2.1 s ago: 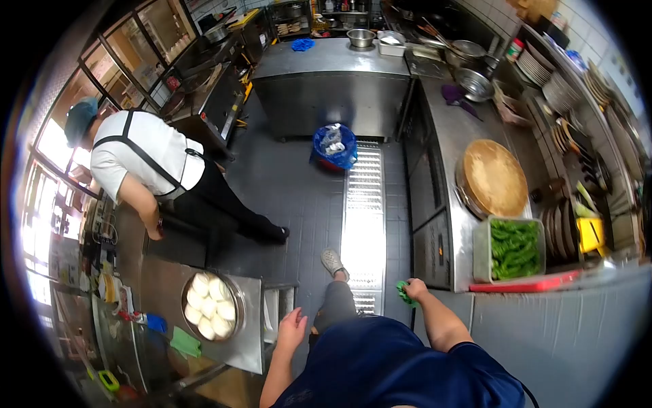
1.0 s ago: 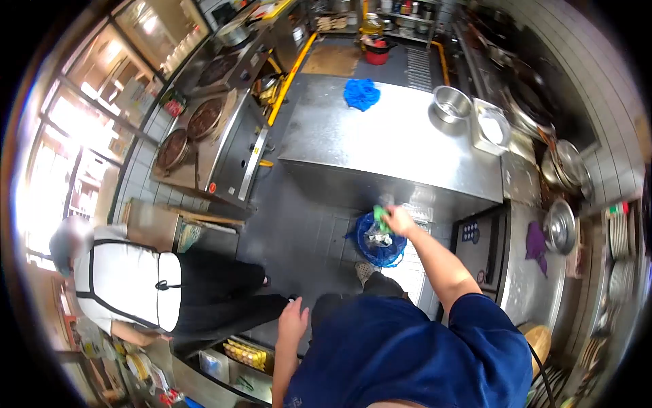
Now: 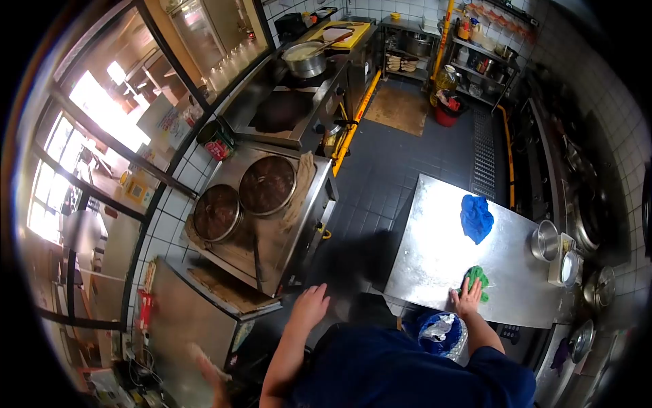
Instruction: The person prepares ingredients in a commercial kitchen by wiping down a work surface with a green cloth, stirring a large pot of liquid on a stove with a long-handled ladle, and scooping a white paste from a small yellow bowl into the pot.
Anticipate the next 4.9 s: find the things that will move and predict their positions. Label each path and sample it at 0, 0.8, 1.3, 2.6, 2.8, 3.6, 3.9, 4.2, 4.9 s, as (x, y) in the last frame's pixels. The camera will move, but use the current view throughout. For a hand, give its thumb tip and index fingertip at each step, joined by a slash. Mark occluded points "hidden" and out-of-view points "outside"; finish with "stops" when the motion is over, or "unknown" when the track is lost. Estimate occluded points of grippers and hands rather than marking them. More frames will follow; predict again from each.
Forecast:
green cloth: (476, 282) (464, 283) (442, 265) (441, 73) (412, 48) (343, 30) stops
saucepan with red handle: hidden (311, 45) (311, 45) (311, 45) (311, 45) (310, 43) (310, 45) (313, 43) (346, 36)
left hand: (328, 299)/(325, 286) (322, 188)/(324, 180) (359, 141)/(361, 136) (385, 58)/(381, 59) (379, 50)/(375, 51) (332, 38)/(333, 39) (333, 41)/(335, 43) (336, 40)/(337, 44) (372, 37)/(374, 40)
right hand: (453, 292)/(469, 278) (449, 291)/(460, 274) (426, 226)/(431, 218) (435, 65)/(436, 65) (412, 40)/(408, 37) (378, 32)/(373, 30) (400, 40)/(396, 39) (409, 43)/(407, 45) (391, 35)/(394, 36)

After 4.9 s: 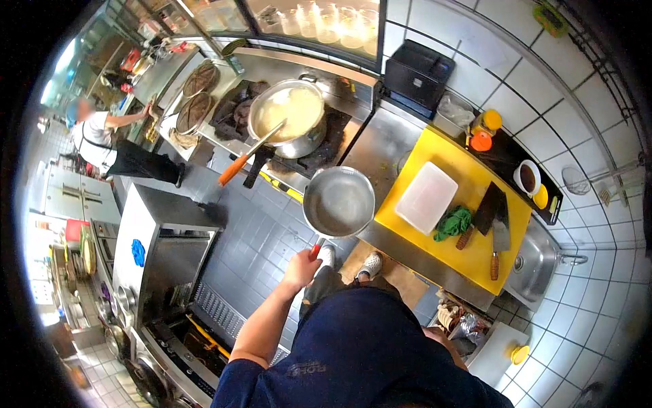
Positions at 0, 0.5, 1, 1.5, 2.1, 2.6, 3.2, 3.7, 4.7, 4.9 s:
saucepan with red handle: (339, 202) (256, 250) (202, 221) (199, 156) (226, 105) (236, 102) stops
left hand: (320, 261)/(313, 262) (251, 298)/(246, 300) (201, 267)/(198, 269) (193, 198)/(190, 202) (212, 141)/(211, 143) (224, 132)/(220, 136) (222, 128)/(213, 126) (226, 187)/(231, 165) (225, 181)/(232, 162) (223, 178)/(230, 161)
right hand: (420, 329)/(420, 334) (388, 318)/(388, 316) (347, 323)/(346, 314) (324, 290)/(327, 294) (296, 300)/(296, 302) (265, 303)/(267, 305) (368, 251)/(375, 253) (429, 5)/(437, 6) outside outside

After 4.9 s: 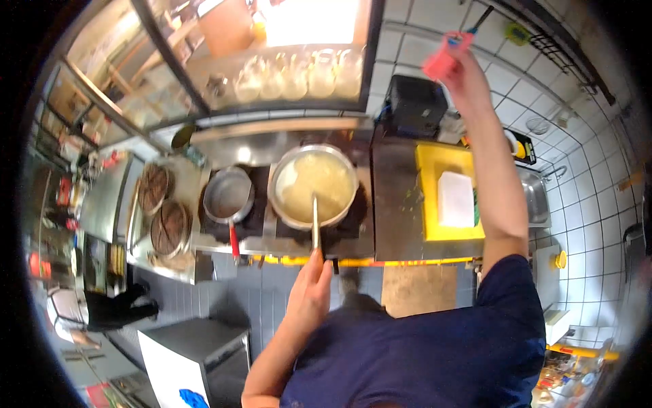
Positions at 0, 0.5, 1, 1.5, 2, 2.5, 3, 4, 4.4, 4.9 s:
pink long-neck lighter: (451, 51) (412, 305) (237, 299) (220, 258) (224, 254) (218, 255) (274, 316) (309, 337) (311, 340) (420, 356)
left hand: (328, 283)/(329, 263) (278, 314)/(271, 293) (232, 293)/(228, 286) (243, 257)/(241, 257) (240, 255)/(245, 258) (241, 255)/(245, 257) (239, 255)/(243, 258) (241, 255)/(244, 257) (242, 256)/(245, 256) (245, 259)/(246, 259)
right hand: (453, 50)/(448, 45) (409, 306)/(409, 309) (238, 301)/(240, 307) (221, 253)/(220, 256) (223, 249)/(223, 246) (220, 249)/(218, 249) (274, 319)/(280, 317) (308, 339)/(317, 340) (311, 342)/(320, 341) (411, 356)/(415, 361)

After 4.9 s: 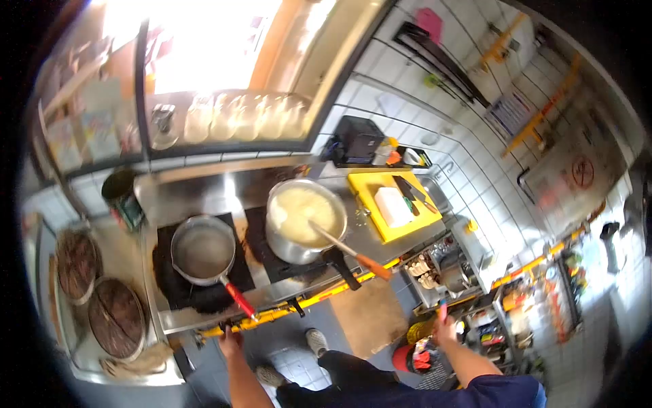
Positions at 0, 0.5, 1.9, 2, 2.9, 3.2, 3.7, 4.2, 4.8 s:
long ladle with wooden handle: (344, 248) (344, 248) (344, 248) (347, 251) (340, 252) (334, 241) (320, 230) (315, 229) (343, 232)
pink long-neck lighter: (443, 311) (441, 160) (424, 79) hidden hidden hidden hidden hidden hidden
left hand: (228, 327)/(228, 328) (277, 356)/(273, 355) (361, 258)/(350, 262) (370, 251)/(361, 255) (383, 284)/(363, 270) (369, 276)/(352, 258) (338, 249)/(337, 235) (339, 241)/(331, 238) (368, 237)/(359, 236)
right hand: (437, 317)/(440, 321) (439, 160)/(432, 159) (415, 243)/(413, 245) (409, 284)/(408, 286) (409, 303)/(408, 305) (410, 298)/(408, 300) (415, 314)/(414, 316) stops

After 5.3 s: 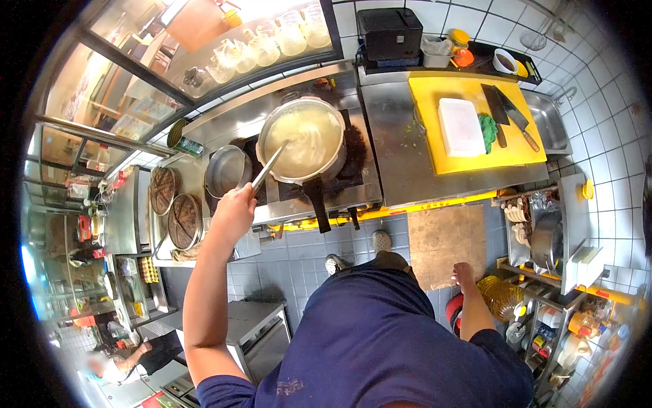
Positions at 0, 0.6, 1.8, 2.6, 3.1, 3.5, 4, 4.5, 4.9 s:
long ladle with wooden handle: (262, 176) (273, 189) (250, 196) (278, 179) (291, 177) (291, 191) (281, 188) (299, 182) (300, 189)
left hand: (254, 200)/(251, 195) (258, 207)/(265, 201) (239, 251)/(239, 232) (267, 220)/(266, 199) (277, 218)/(280, 199) (268, 233)/(274, 210) (275, 228)/(274, 204) (309, 218)/(301, 197) (398, 216)/(389, 180)
right hand: (453, 266)/(452, 267) (452, 269)/(451, 273) (453, 265)/(452, 267) (453, 266)/(452, 267) (474, 223)/(478, 220) (462, 158)/(468, 146) (446, 152)/(453, 133) (481, 224)/(491, 203) (510, 213)/(526, 203)

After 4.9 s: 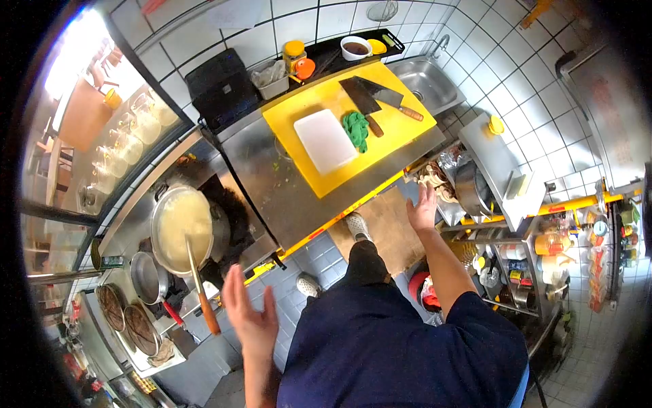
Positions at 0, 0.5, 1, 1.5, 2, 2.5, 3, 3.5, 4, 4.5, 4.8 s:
green vegetable scraps: (275, 173) (275, 173) (275, 173) (279, 155) (283, 173) (287, 190) (289, 190) (290, 187) (292, 184) (294, 182) (308, 156)
left hand: (265, 290)/(237, 267) (316, 180)/(311, 183) (324, 163)/(314, 172) (290, 158)/(282, 148) (286, 152)/(285, 153) (285, 186)/(285, 189) (286, 162)/(282, 157) (290, 165)/(292, 162) (287, 184)/(284, 184) (289, 186)/(289, 181) (359, 122)/(357, 115)
right hand: (410, 201)/(422, 183) (434, 119)/(438, 119) (432, 123)/(430, 123) (437, 124)/(439, 122) (453, 167)/(451, 164) (448, 169)/(448, 167) (455, 178)/(453, 177) (454, 185)/(455, 180) (455, 184)/(455, 175) (455, 183)/(457, 179) (451, 193)/(452, 189)

